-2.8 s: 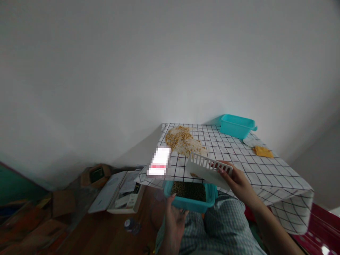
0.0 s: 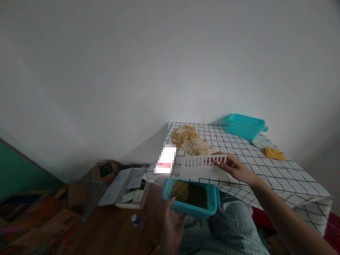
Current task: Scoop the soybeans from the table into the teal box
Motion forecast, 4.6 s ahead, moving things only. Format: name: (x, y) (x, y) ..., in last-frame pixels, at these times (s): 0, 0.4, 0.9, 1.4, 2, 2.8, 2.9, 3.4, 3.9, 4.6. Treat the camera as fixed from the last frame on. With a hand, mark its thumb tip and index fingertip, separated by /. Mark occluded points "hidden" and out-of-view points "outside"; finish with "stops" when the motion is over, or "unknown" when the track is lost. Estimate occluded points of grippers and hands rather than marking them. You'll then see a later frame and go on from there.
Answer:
white slotted plastic scraper: (203, 167) (217, 149) (215, 149) (216, 148) (214, 149) (213, 151) (213, 151) (213, 151) (213, 154) (212, 155)
right hand: (215, 160)/(209, 160) (227, 144)/(223, 144) (225, 143)/(221, 143) (226, 143)/(222, 142) (224, 144)/(220, 144) (224, 146)/(221, 147) (224, 146)/(220, 147) (224, 146)/(221, 147) (224, 147)/(220, 148) (223, 148)/(220, 150)

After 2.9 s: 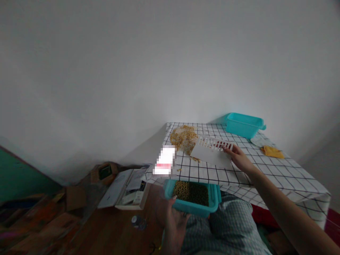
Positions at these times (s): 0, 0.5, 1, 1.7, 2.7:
white slotted plastic scraper: (212, 151) (212, 151) (211, 153) (211, 155) (211, 158)

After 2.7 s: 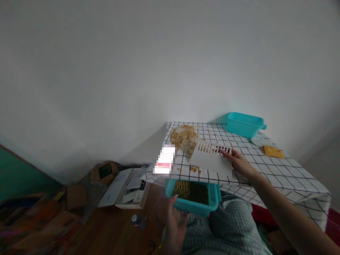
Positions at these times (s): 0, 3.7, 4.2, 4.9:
white slotted plastic scraper: (211, 157) (224, 157) (216, 155) (207, 145)
right hand: (220, 150)/(220, 153) (235, 147)/(232, 152) (231, 147)/(224, 154) (214, 135)/(211, 142)

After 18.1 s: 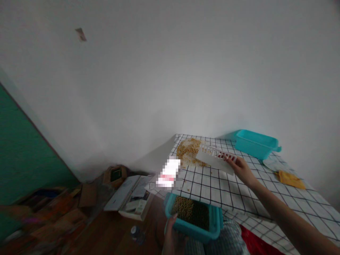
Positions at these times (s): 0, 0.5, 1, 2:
white slotted plastic scraper: (216, 159) (204, 180) (233, 185) (202, 195)
right hand: (223, 157)/(220, 158) (214, 184)/(204, 180) (242, 197)/(237, 182) (211, 200)/(197, 190)

